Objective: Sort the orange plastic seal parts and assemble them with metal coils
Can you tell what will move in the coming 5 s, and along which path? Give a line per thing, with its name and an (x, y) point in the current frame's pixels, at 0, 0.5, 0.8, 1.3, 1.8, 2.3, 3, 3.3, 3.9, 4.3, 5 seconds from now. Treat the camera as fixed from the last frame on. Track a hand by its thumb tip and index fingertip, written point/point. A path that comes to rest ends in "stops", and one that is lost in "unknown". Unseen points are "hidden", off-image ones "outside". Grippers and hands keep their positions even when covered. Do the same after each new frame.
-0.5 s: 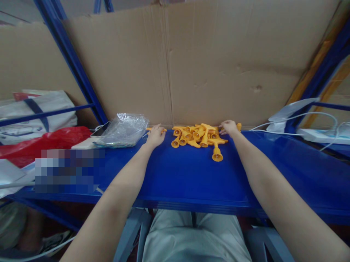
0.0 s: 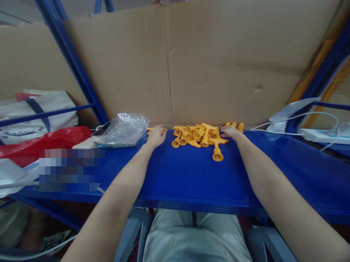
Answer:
orange bell-shaped cap: hidden hidden hidden (221, 131) (233, 114) (220, 119) (206, 134) (206, 134) (204, 131) stops
orange T-handle with metal coil: hidden hidden hidden hidden (212, 123) (207, 125) (197, 133) (197, 134) (195, 131) (198, 133) (197, 135)
left hand: (164, 131)/(166, 130) (165, 132)/(168, 132) (166, 131)/(169, 131) (174, 130)/(178, 130) (189, 133)/(194, 124) (201, 132)/(206, 123) (192, 136)/(193, 136) (192, 138)/(193, 137) (193, 134)/(193, 135) (197, 136)/(196, 137) (199, 136)/(199, 139)
right hand: (219, 131)/(218, 127) (220, 130)/(217, 133) (217, 136)/(216, 133) (220, 137)/(221, 131) (219, 113)/(218, 111) (206, 117)/(204, 117) (201, 134)/(199, 133) (201, 136)/(198, 135) (205, 132)/(201, 126) (201, 137)/(202, 135) (208, 131)/(203, 132)

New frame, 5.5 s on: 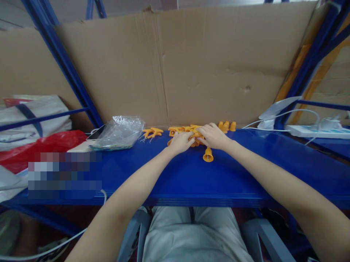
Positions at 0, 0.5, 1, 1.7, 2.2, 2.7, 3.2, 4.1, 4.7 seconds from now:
orange bell-shaped cap: (199, 132) (208, 125) (228, 131) (225, 129) (224, 129) (220, 129) stops
orange T-handle with metal coil: (192, 135) (185, 129) (180, 127) (181, 127) (181, 127) (181, 127) (164, 119) (156, 129) (153, 129)
left hand: (192, 137)/(192, 139) (188, 133)/(187, 134) (178, 130)/(179, 131) (179, 130)/(180, 131) (179, 130)/(181, 131) (179, 130)/(181, 130) (164, 123)/(168, 121) (158, 138)/(159, 134) (158, 138)/(154, 133)
right hand: (198, 137)/(197, 133) (209, 126)/(205, 125) (228, 129)/(230, 129) (230, 133)/(230, 129) (225, 132)/(226, 130) (224, 133)/(223, 131) (224, 134)/(224, 132) stops

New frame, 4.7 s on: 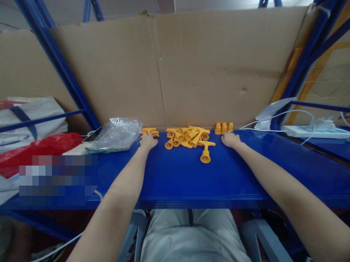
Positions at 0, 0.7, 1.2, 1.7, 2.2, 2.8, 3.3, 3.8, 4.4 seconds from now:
orange T-handle with metal coil: (150, 130) (158, 132) stops
orange bell-shaped cap: (205, 156) (205, 156) (205, 156) (205, 156) (204, 157) (205, 148) (197, 134) stops
orange T-handle with metal coil: (207, 144) (207, 144) (207, 144) (207, 144) (206, 143) (199, 130) (180, 129) (189, 134) (190, 134)
left hand: (155, 139)/(152, 134) (159, 137)/(159, 137) (159, 139)/(156, 135) (160, 139)/(158, 135) (161, 131)/(162, 123) (196, 144)/(206, 142) (184, 133)/(187, 133) (188, 136)/(189, 138) (190, 137)/(188, 139)
right hand: (222, 135)/(221, 135) (222, 135)/(222, 135) (222, 135)/(222, 135) (219, 134)/(219, 133) (200, 142)/(212, 145) (198, 122)/(202, 127) (192, 138)/(190, 133) (196, 138)/(195, 134) (195, 139)/(194, 135)

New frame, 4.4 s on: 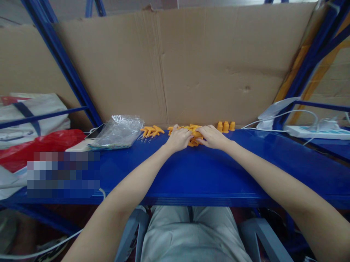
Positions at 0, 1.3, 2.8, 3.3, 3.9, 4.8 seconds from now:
orange bell-shaped cap: (199, 134) (233, 130) stops
orange T-handle with metal coil: (191, 132) (176, 128) (156, 127) (159, 130) (160, 131) (163, 131)
left hand: (191, 136)/(190, 138) (180, 131)/(182, 130) (158, 131)/(162, 127) (160, 137)/(162, 135) (167, 132)/(170, 133) (188, 139)/(193, 136)
right hand: (197, 138)/(195, 133) (232, 133)/(235, 133) (232, 135)/(229, 133) (232, 135)/(229, 133) (223, 130)/(223, 130) (205, 136)/(200, 135)

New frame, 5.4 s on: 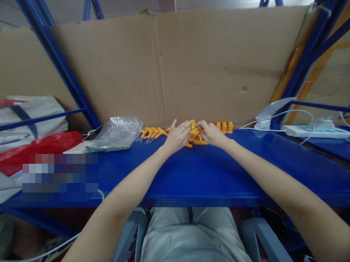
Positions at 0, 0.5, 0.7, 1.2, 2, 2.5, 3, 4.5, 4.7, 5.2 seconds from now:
orange bell-shaped cap: (195, 132) (195, 132) (197, 133) (203, 129) (220, 122) (221, 133) (218, 132) stops
orange T-handle with metal coil: (191, 127) (189, 132) (188, 133) (184, 129) (166, 122) (154, 121) (151, 126) (152, 131) stops
left hand: (188, 133)/(193, 130) (188, 135)/(192, 132) (188, 133)/(189, 134) (190, 121)/(186, 129) (169, 120)/(167, 122) (154, 117)/(154, 121) (157, 127)/(152, 125) (167, 132)/(171, 131) (173, 132)/(178, 130) (186, 138)/(194, 132)
right hand: (199, 130)/(196, 127) (196, 133)/(195, 133) (196, 134)/(196, 134) (199, 128)/(198, 127) (218, 123)/(217, 121) (217, 134)/(218, 130) (217, 135)/(220, 126) (200, 136)/(195, 131) (197, 141)/(188, 133) (195, 142)/(192, 143)

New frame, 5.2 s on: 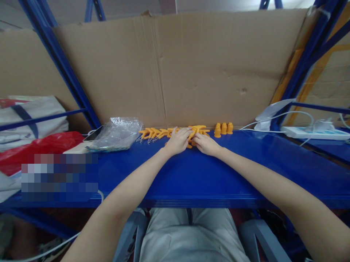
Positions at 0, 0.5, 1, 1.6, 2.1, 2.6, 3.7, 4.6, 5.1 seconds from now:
orange bell-shaped cap: (192, 135) (192, 137) (192, 140) (195, 140) (194, 138) (197, 135) (229, 133) (223, 132) (223, 132)
orange T-handle with metal coil: (195, 129) (186, 136) (186, 138) (187, 138) (188, 138) (188, 136) (175, 126) (155, 125) (153, 131)
left hand: (186, 139)/(194, 132) (184, 139)/(190, 132) (184, 139)/(185, 140) (186, 139)/(188, 138) (187, 139)/(188, 140) (186, 138)/(186, 139) (175, 127)/(177, 125) (160, 132)/(161, 128) (163, 138)/(162, 134)
right hand: (195, 143)/(192, 143) (196, 140)/(188, 140) (194, 142)/(185, 139) (191, 142)/(188, 138) (192, 142)/(191, 138) (196, 137)/(194, 135) (226, 132)/(229, 133) (222, 137)/(223, 133) (224, 137)/(223, 133)

